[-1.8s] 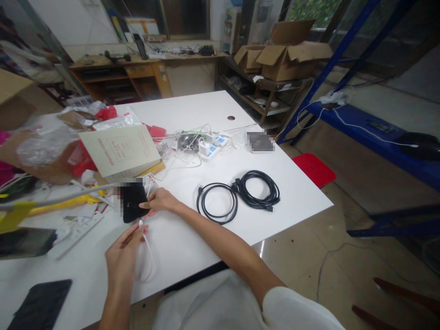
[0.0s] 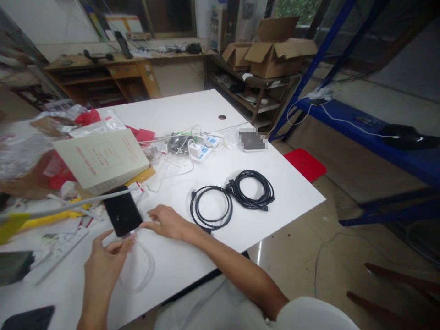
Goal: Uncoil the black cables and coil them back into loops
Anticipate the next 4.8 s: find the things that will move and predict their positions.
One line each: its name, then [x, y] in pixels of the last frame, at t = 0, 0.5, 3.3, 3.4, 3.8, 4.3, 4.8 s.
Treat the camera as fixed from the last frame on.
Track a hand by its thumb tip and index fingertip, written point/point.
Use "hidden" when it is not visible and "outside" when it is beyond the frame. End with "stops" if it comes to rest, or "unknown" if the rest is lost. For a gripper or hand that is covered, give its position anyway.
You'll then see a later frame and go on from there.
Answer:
black cable: [211, 207] [211, 207] [253, 200] [242, 193] [196, 225] [201, 217] [200, 220]
left hand: [136, 235]/[114, 232] [175, 229]/[173, 218] [175, 266]/[178, 263] [185, 258]/[188, 256] [194, 255]/[199, 250] [183, 234]/[179, 225] [178, 233]/[181, 224]
right hand: [140, 226]/[149, 224] [237, 202]/[241, 191] unknown

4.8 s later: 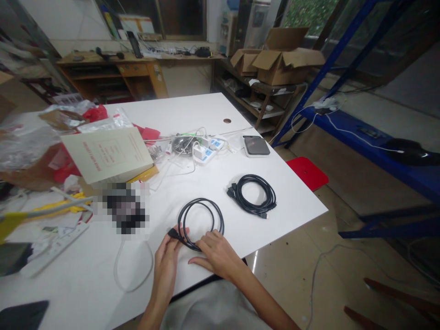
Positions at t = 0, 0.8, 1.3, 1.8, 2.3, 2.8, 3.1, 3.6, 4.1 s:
black cable: [200, 223] [201, 228] [206, 221] [207, 208] [206, 202] stops
black cable: [254, 194] [254, 194] [254, 194] [254, 194] [256, 191] [287, 171] [389, 132] [308, 178] [236, 223]
left hand: [178, 235]/[181, 226] [174, 229]/[172, 219] [200, 252]/[204, 243] [202, 232]/[208, 226] [203, 238]/[212, 229] [200, 242]/[207, 234] [205, 246]/[210, 234] [204, 249]/[213, 228] [135, 262]/[145, 248]
right hand: [189, 264]/[198, 250] [189, 268]/[201, 250] [203, 249]/[212, 239] [246, 211]/[251, 199] [255, 206]/[252, 203] [317, 174]/[302, 184] outside outside/[413, 227] [365, 243]/[337, 234]

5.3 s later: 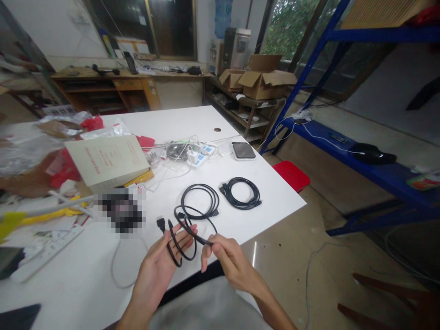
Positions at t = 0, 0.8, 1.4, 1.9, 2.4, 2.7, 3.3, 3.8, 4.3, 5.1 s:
black cable: [187, 234] [193, 222] [197, 202] stops
black cable: [241, 192] [241, 192] [241, 192] [241, 192] [241, 192] [246, 194] [248, 199] [349, 168] [238, 196] [224, 212]
left hand: [170, 229]/[183, 222] [170, 217]/[179, 221] [185, 203]/[180, 206] [184, 206]/[170, 197] [171, 213]/[163, 205] [157, 215]/[141, 203] [156, 217]/[139, 204] [153, 219]/[137, 205] [179, 226]/[175, 212] [127, 233]/[118, 247]
right hand: [213, 244]/[205, 263] [198, 250]/[199, 237] [206, 214]/[202, 211] [210, 211]/[208, 200] [235, 204]/[236, 196] [239, 207]/[240, 202] [259, 200]/[255, 202] outside/[381, 177] [274, 189]/[256, 196] [310, 208]/[297, 210]

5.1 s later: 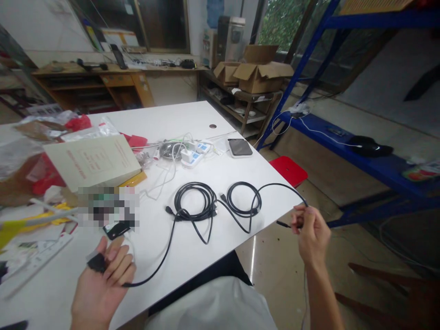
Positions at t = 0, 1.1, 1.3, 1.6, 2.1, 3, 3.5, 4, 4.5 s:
black cable: [220, 215] [180, 252] [177, 250] [183, 243] [197, 212] [195, 200] [198, 197] [202, 189] [201, 190]
black cable: [243, 199] [243, 199] [243, 199] [243, 199] [243, 199] [246, 196] [250, 195] [252, 200] [202, 243]
left hand: [116, 242]/[105, 260] [159, 233]/[172, 229] [159, 233]/[174, 227] [146, 234]/[159, 244] [186, 207]/[184, 204] [181, 212]/[169, 200] [192, 211]/[184, 196] [196, 215]/[189, 199] [205, 270]/[203, 246]
right hand: [309, 209]/[295, 210] [200, 260]/[192, 258] [181, 289]/[183, 276] [186, 275]/[185, 257] [208, 226]/[206, 228] [237, 212]/[243, 211] [240, 205]/[244, 208] [250, 209]/[251, 214] [213, 247]/[206, 258]

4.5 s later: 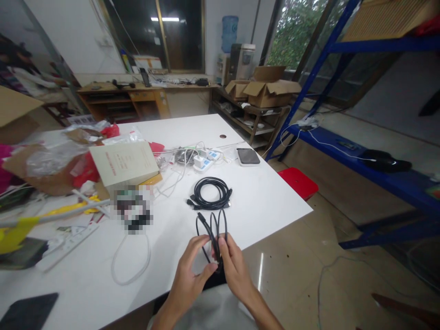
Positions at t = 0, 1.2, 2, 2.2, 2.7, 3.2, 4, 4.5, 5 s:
black cable: [212, 234] [238, 244] [195, 243] [197, 236] [193, 213] [203, 211] [209, 188] stops
left hand: [213, 261]/[211, 239] [116, 242]/[133, 246] [175, 238]/[187, 231] [180, 233]/[190, 225] [174, 209]/[185, 229] [196, 209]/[195, 206] [198, 187]/[190, 177] [188, 174]/[188, 174] [198, 187]/[195, 181]
right hand: [221, 239]/[214, 251] [404, 245]/[389, 244] [217, 242]/[207, 243] [201, 257]/[193, 257] [197, 247]/[196, 235] [204, 237]/[205, 239] [221, 199]/[215, 199] [221, 200]/[216, 196] [210, 208]/[214, 203]

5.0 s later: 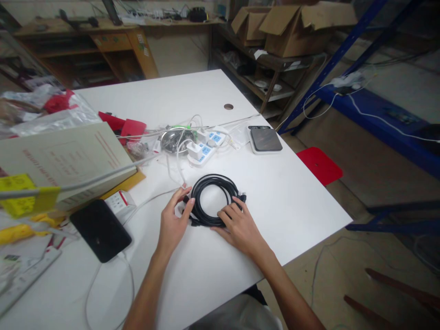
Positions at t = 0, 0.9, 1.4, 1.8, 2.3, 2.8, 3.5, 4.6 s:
black cable: [214, 199] [221, 220] [220, 223] [220, 225] [234, 207] [249, 197] stops
left hand: [193, 200]/[188, 187] [204, 221]/[204, 204] [202, 227]/[201, 211] [204, 227]/[202, 210] [193, 248]/[193, 229] [180, 265]/[182, 251] stops
right hand: [212, 227]/[218, 218] [228, 220]/[239, 203] [236, 209]/[236, 204] [218, 240]/[223, 219] [232, 233]/[233, 225] [258, 234]/[274, 219] [268, 234]/[267, 230] [266, 233]/[264, 233]

